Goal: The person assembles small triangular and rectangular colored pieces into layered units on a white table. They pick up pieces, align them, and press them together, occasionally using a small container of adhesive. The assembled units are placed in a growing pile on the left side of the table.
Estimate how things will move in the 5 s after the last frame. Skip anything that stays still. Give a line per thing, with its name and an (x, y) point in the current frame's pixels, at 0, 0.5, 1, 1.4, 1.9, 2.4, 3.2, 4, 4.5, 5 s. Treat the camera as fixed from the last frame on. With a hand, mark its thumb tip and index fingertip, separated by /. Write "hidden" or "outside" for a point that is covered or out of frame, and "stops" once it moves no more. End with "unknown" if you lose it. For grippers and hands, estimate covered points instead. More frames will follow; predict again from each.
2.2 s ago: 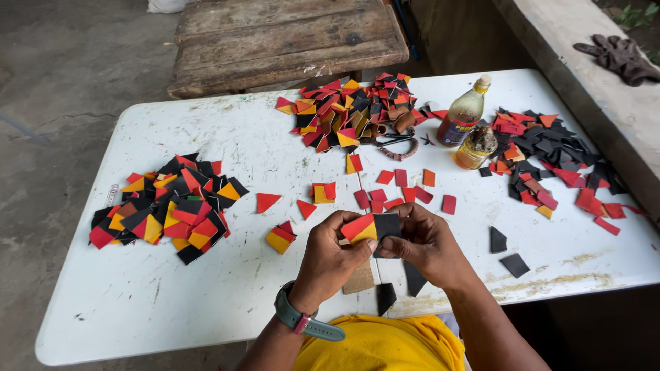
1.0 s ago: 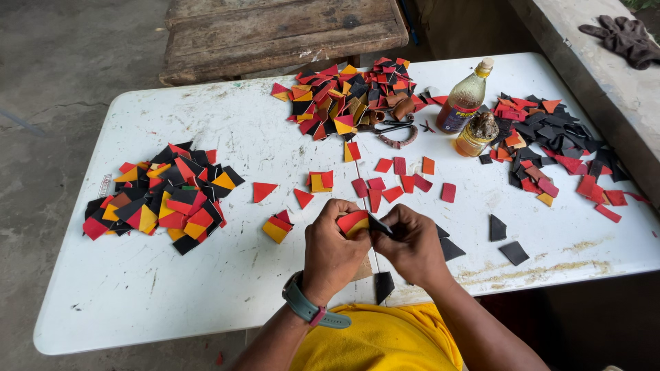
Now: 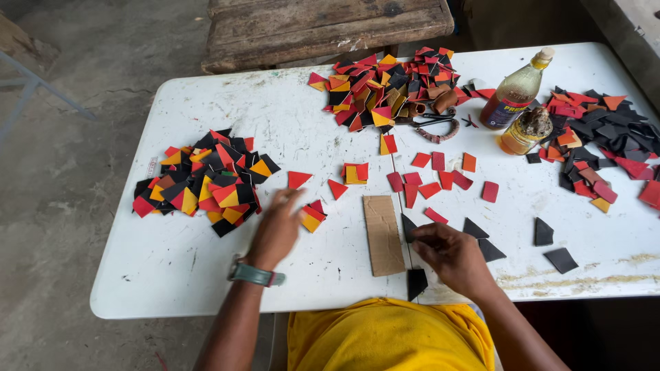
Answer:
red and yellow rectangular piece: (310, 218) (333, 233) (330, 233) (323, 237) (330, 236) (331, 245) (325, 245) (373, 232) (377, 227) (383, 224)
black square piece: (561, 260) (561, 260) (561, 260) (561, 260) (561, 260) (561, 260) (561, 260) (561, 260) (547, 250) (507, 206)
left hand: (301, 215)/(302, 192) (332, 238)/(326, 218) (326, 233)/(321, 225) (327, 240)/(316, 237) (331, 240)/(330, 232) (333, 245)/(328, 240) (318, 246)/(317, 241) (370, 227)/(368, 220) (369, 218)/(368, 217) (370, 214)/(371, 214)
right hand: (419, 248)/(418, 238) (366, 245)/(362, 225) (347, 241)/(344, 220) (350, 236)/(331, 219) (357, 233)/(333, 221) (336, 232)/(329, 233) (342, 242)/(340, 233) (557, 254)/(575, 238) (547, 252)/(555, 237) (520, 210)/(522, 193)

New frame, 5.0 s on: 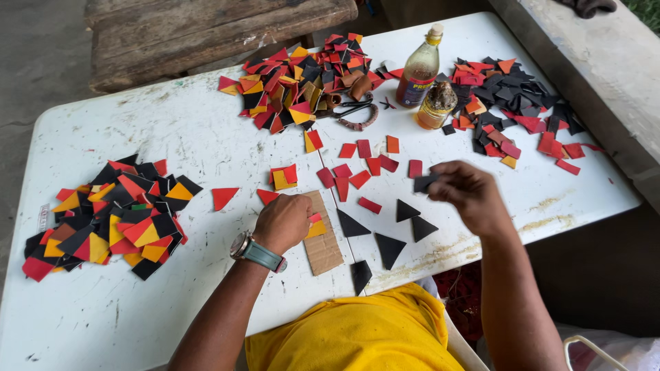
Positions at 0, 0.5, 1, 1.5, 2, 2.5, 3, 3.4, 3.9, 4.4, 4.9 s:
black trapezoid piece: (470, 200) (470, 200) (470, 200) (391, 195) (335, 218) (329, 221) (329, 219) (328, 222) (336, 209) stops
black square piece: (426, 183) (483, 221) (477, 230) stops
left hand: (303, 217)/(304, 216) (311, 218)/(308, 215) (306, 214)/(309, 214) (306, 229)/(301, 221) (306, 229)/(300, 222) (305, 229)/(300, 221) (305, 228)/(301, 220) (306, 228)/(300, 222) (326, 229)/(324, 205) (332, 232)/(329, 207) (331, 223)/(327, 206)
right hand: (435, 185)/(435, 169) (495, 220)/(487, 205) (486, 209)/(488, 197) (403, 208)/(383, 184) (334, 211)/(335, 201) (327, 214)/(332, 206) (326, 213)/(333, 206) (326, 204)/(327, 205) (340, 225)/(337, 217) (347, 226)/(346, 221) (336, 223)/(342, 220)

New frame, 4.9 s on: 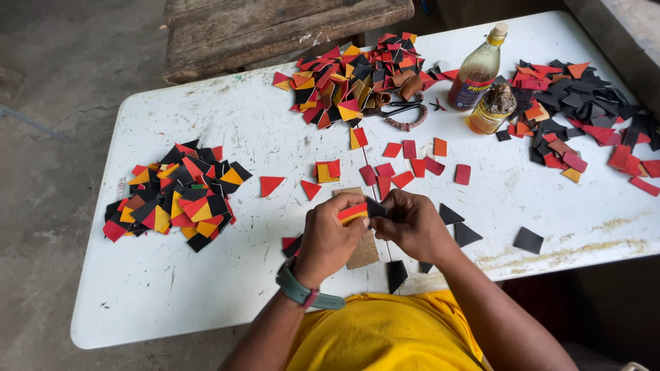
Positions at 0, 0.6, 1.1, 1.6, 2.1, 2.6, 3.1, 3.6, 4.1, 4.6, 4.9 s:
red and yellow rectangular piece: (353, 214) (358, 221) (360, 221) (356, 221) (358, 227) (357, 223) (366, 237) (356, 222) (354, 228) (361, 237) (359, 239)
black trapezoid piece: (375, 209) (375, 213) (375, 213) (379, 216) (383, 220) (386, 219) (394, 231) (383, 218) (385, 223) (378, 225) (372, 222)
left hand: (367, 218)/(364, 201) (357, 212)/(366, 207) (361, 211)/(367, 212) (366, 225)/(367, 213) (365, 232)/(356, 209) (366, 235)/(350, 201) (369, 246)/(364, 222) (366, 230)/(350, 204) (369, 234)/(351, 213) (360, 225)/(372, 231) (361, 226)/(361, 229)
right hand: (372, 219)/(378, 217) (382, 212)/(380, 207) (379, 210)/(377, 207) (379, 214)/(376, 209) (385, 226)/(383, 216) (386, 231)/(386, 216) (390, 246)/(382, 223) (390, 232)/(389, 232) (380, 235)/(389, 234) (382, 224)/(375, 225) (372, 226)/(372, 219)

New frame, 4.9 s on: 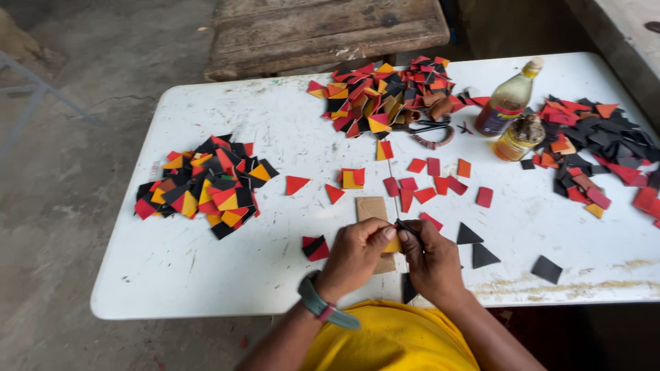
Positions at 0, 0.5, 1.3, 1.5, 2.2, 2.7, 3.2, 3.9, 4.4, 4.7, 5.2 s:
red and yellow rectangular piece: (390, 242) (199, 212) stops
black trapezoid piece: (401, 228) (319, 219) (208, 208) stops
red and black patch: (316, 248) (316, 248) (316, 247) (313, 254) (371, 225) (363, 226) (365, 228) (360, 230) (364, 231) (367, 231) (368, 227)
red and black rectangular piece: hidden hidden hidden (310, 239) (316, 252) stops
left hand: (390, 231)/(389, 234) (213, 210)/(204, 203) (313, 253)/(309, 247) (308, 260)/(302, 251) (368, 219)/(369, 212) (361, 221)/(360, 215) (361, 228)/(349, 208) (355, 227)/(348, 208) (377, 220)/(372, 220) (360, 226)/(353, 219) (363, 225)/(351, 229)
right hand: (400, 232)/(400, 226) (394, 245)/(391, 234) (325, 257)/(318, 240) (330, 263)/(322, 249) (377, 279)/(372, 264) (385, 273)/(368, 263) (472, 238)/(467, 228) (545, 229)/(545, 219) (574, 230)/(575, 227) (575, 237)/(576, 230) (575, 230)/(570, 218)

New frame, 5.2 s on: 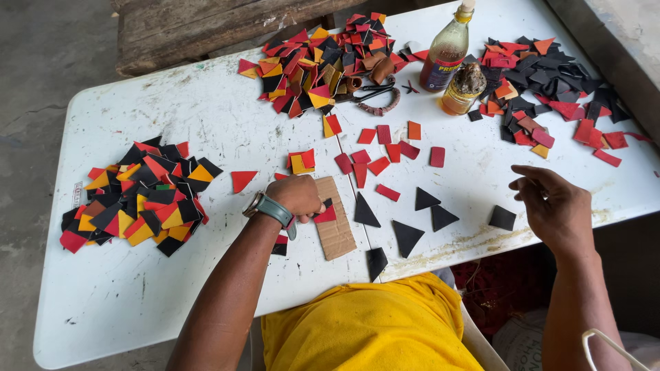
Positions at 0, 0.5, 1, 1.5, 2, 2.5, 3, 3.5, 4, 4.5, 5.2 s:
black four-sided pointed piece: (376, 262) (376, 262) (354, 236) (338, 208) (336, 207) (336, 208) (335, 208) (335, 208) (337, 212) (346, 200) (407, 206)
left hand: (321, 211)/(309, 217) (320, 211)/(308, 218) (316, 211)/(305, 219) (316, 211)/(305, 219) (315, 212)/(302, 221) (317, 212)/(304, 219) (315, 212)/(303, 221) (315, 213)/(302, 223) (317, 199)/(310, 195) (332, 205)/(324, 199) (319, 199)/(317, 193)
right hand: (522, 182)/(516, 171) (461, 200)/(462, 187) (370, 239)/(368, 233) (342, 201)/(340, 186) (338, 200)/(339, 184) (339, 203)/(340, 185) (348, 189)/(349, 181) (339, 192)/(342, 188) (337, 208)/(345, 195) (345, 194)/(345, 188) (353, 270)/(343, 250)

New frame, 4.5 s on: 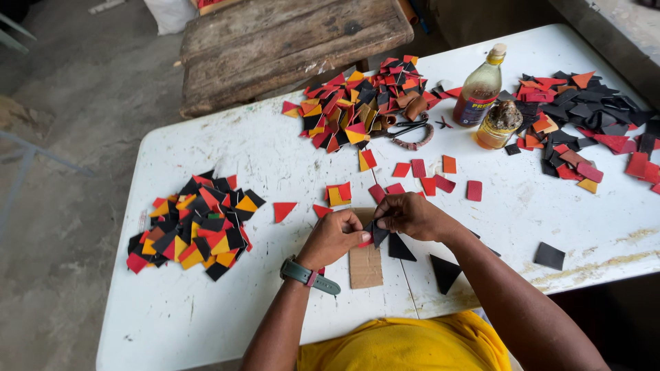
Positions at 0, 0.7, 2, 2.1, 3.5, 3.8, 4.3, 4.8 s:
black four-sided pointed piece: (379, 233) (442, 240) (442, 240) (442, 240) (442, 240) (442, 240) (442, 240) hidden
red and black patch: (364, 238) (357, 236) (344, 248) (346, 249) (339, 245) stops
brown cardboard strip: (364, 251) (366, 257) (351, 254) (354, 254) (346, 250) stops
black triangular piece: (444, 273) (444, 273) (444, 273) (444, 273) (444, 273) (444, 273) (444, 273) (411, 264)
left hand: (366, 237)/(358, 231) (354, 231)/(351, 225) (341, 244)/(336, 240) (344, 241)/(334, 235) (325, 304)/(309, 280) (321, 297)/(306, 276) (322, 298)/(313, 283) (343, 277)/(341, 259)
right hand: (379, 226)/(378, 221) (389, 304)/(378, 283) (369, 293)/(358, 282) (372, 295)/(360, 284) (589, 216)/(587, 210) (592, 223)/(589, 205) (514, 235)/(512, 220) (421, 265)/(423, 256)

